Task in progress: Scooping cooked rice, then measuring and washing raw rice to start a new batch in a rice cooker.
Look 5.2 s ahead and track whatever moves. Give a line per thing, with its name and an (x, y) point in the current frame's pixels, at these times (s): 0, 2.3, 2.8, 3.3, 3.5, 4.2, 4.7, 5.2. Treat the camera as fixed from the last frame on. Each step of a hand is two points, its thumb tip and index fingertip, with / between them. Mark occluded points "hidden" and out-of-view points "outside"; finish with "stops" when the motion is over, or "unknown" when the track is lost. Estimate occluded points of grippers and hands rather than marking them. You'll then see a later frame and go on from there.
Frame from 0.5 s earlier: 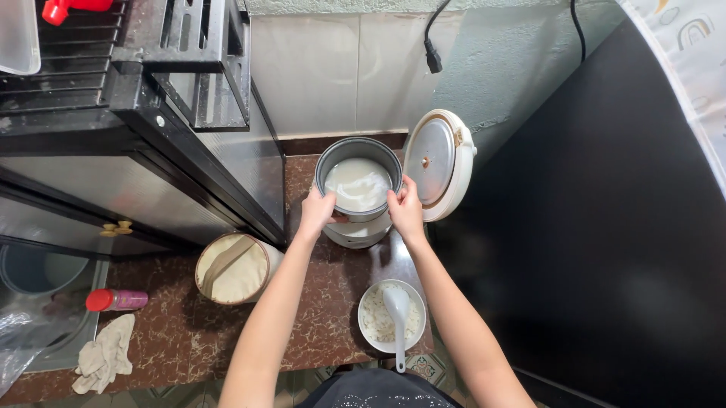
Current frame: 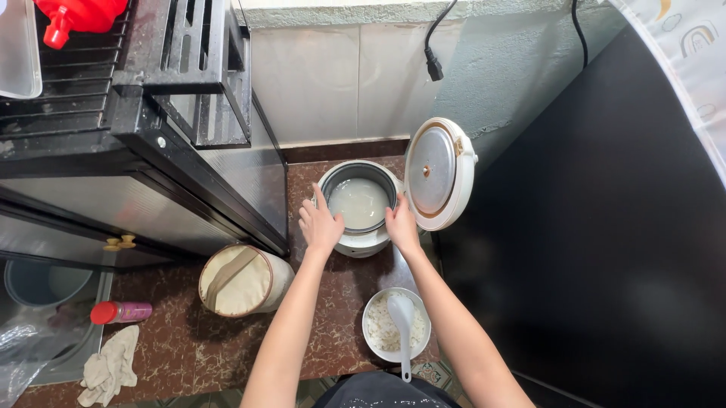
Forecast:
white rice cooker with hinged lid: (363, 236) (362, 202) (363, 205) (366, 206) (366, 206) (366, 206) (356, 204) (355, 208)
black power cord with plug: (432, 61) (432, 61) (445, 103) (458, 148) (455, 201) (414, 188) (408, 213) (400, 225)
left hand: (339, 216)/(309, 185) (365, 210)/(355, 182) (340, 203)/(326, 180) (414, 213)/(400, 166) (448, 223)/(453, 207) (404, 174)/(398, 188) (376, 197)/(370, 200) (373, 204)/(366, 209)

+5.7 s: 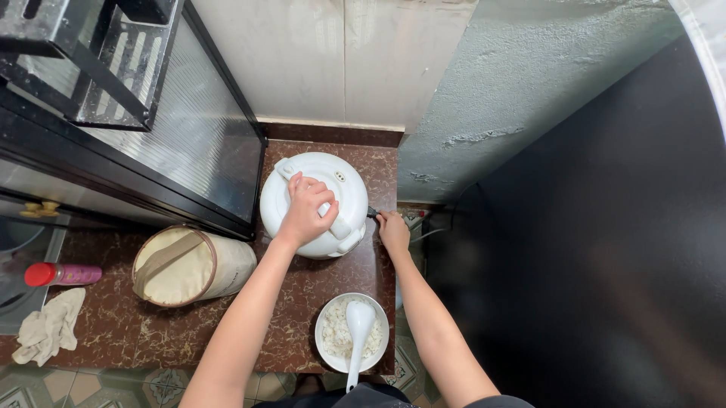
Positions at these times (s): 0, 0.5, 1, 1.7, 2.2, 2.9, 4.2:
black power cord with plug: (373, 213) (373, 204) (372, 201) (373, 194) (328, 247) stops
left hand: (335, 206)/(331, 210) (336, 207)/(332, 210) (335, 206)/(331, 210) (338, 206)/(336, 207) (287, 240)/(277, 228) (327, 278)/(331, 245) (274, 343)/(273, 308)
right hand: (380, 215)/(380, 213) (377, 207)/(369, 198) (373, 203)/(366, 196) (371, 199)/(364, 191) (317, 210)/(314, 174) (348, 191)/(321, 167) (335, 189)/(308, 170)

